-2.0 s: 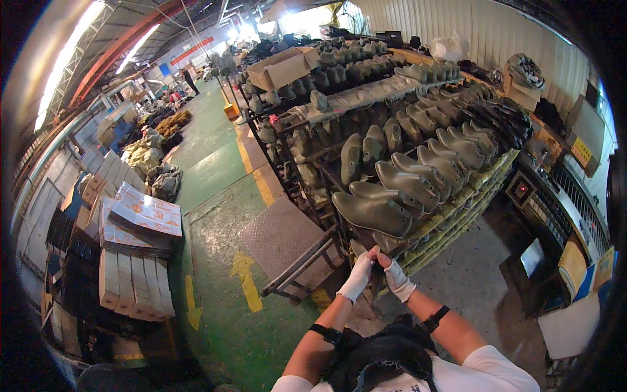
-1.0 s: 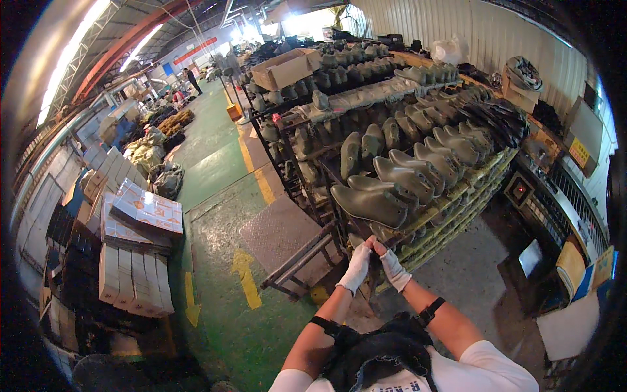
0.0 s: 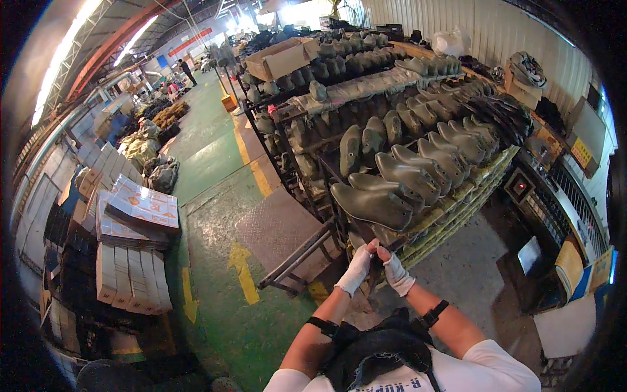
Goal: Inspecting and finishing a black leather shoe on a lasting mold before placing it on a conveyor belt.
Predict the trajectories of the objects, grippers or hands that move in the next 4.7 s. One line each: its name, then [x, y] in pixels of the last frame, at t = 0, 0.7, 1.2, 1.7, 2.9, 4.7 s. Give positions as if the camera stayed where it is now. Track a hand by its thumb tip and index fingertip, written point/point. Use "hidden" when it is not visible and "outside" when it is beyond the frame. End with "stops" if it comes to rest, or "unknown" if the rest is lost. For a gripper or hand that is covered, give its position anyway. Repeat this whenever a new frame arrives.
left hand: [373, 237]/[379, 248] [374, 242]/[382, 239] [368, 239]/[377, 245] [370, 236]/[380, 246] [361, 231]/[368, 239] [369, 237]/[378, 242]
right hand: [377, 251]/[369, 244] [378, 248]/[369, 241] [377, 246]/[368, 242] [377, 251]/[368, 243] [363, 251]/[355, 239] [376, 254]/[369, 242]

